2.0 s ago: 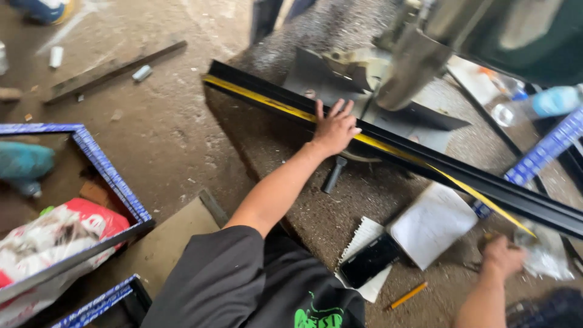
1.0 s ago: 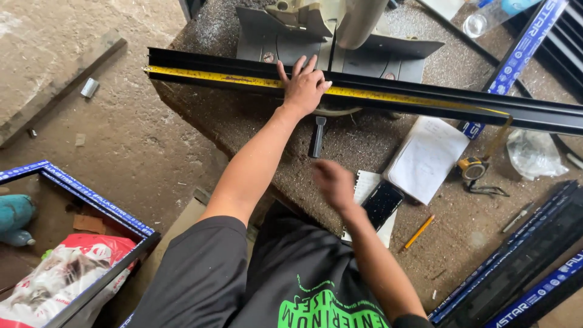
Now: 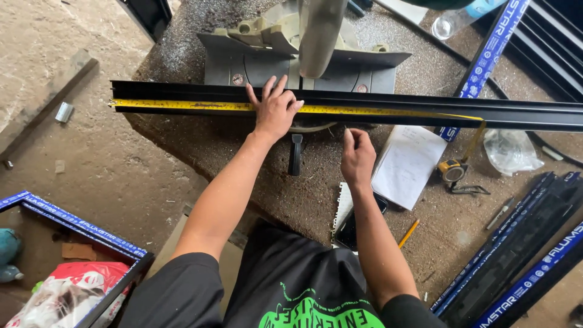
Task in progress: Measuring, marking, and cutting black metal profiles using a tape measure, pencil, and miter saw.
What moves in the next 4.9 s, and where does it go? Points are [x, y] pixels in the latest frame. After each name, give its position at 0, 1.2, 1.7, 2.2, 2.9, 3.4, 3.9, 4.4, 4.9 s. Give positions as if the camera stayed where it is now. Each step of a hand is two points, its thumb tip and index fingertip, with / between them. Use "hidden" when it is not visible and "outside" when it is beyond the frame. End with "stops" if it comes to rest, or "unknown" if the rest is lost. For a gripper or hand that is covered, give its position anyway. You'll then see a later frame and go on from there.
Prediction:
long black metal profile: [346, 104] [338, 105] [337, 105] [339, 105] [348, 105] [350, 106] [362, 108] [371, 111] [348, 104]
small thin metal scriber: [346, 128] [343, 117] [343, 117] [341, 117] [340, 119] [340, 121] [334, 140] [416, 258] [412, 260]
right hand: [347, 132]/[347, 131] [345, 121]/[342, 116] [343, 119]/[342, 115] [340, 122]/[341, 118] [337, 126]/[339, 121] [336, 126]/[338, 121] [333, 160]/[336, 149] [415, 256]/[418, 252] [412, 263]/[414, 256]

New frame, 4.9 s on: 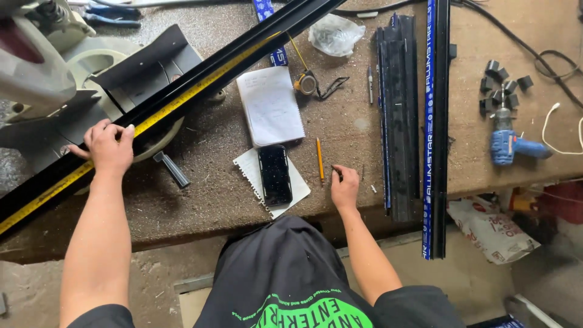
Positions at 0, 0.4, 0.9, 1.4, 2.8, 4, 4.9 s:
long black metal profile: [178, 96] [173, 99] [194, 87] [188, 86] [164, 102] [157, 105] [157, 104]
small thin metal scriber: [335, 169] [336, 168] [335, 168] [333, 167] [173, 106] stops
right hand: [336, 172]/[335, 165] [335, 170]/[335, 166] [334, 171]/[335, 165] [333, 171]/[334, 165] [175, 109]/[174, 106] stops

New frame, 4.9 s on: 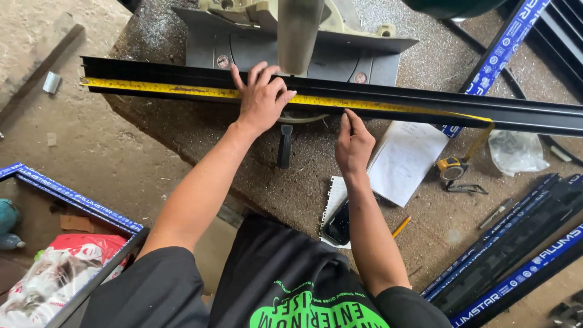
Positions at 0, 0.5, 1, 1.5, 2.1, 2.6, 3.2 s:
long black metal profile: [332, 95] [333, 94] [341, 94] [359, 95] [376, 96] [367, 95] [369, 100]
yellow tape measure: [451, 169] [451, 169] [451, 169] [453, 168] [456, 170] [453, 165] [429, 234]
small thin metal scriber: [345, 110] [345, 110] [373, 123] hidden hidden hidden hidden
right hand: [344, 117]/[346, 109] [344, 117]/[346, 108] [374, 130]/[372, 126] [450, 168]/[472, 177] [446, 169]/[469, 169] [444, 158]/[464, 164] [439, 225]/[448, 232]

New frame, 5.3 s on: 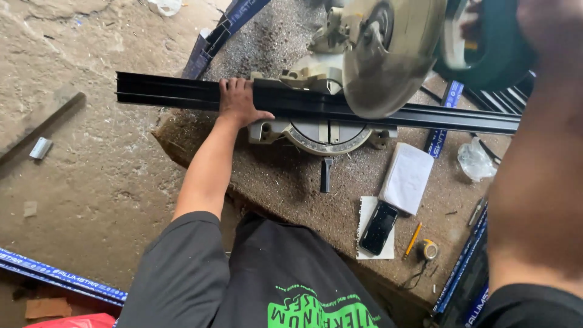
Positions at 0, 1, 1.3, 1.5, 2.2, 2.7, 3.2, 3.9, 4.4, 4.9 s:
miter saw with green handle: [401, 50] [375, 81] [374, 81] [381, 70] [396, 87] [371, 84] [369, 87] stops
right hand: outside [445, 94]/[408, 106] [442, 97]/[406, 109] [463, 71]/[418, 87] [494, 51]/[448, 66] [442, 102]/[409, 109] [434, 110]/[408, 111] [430, 113]/[404, 116] [430, 115]/[404, 117] [429, 113]/[404, 113]

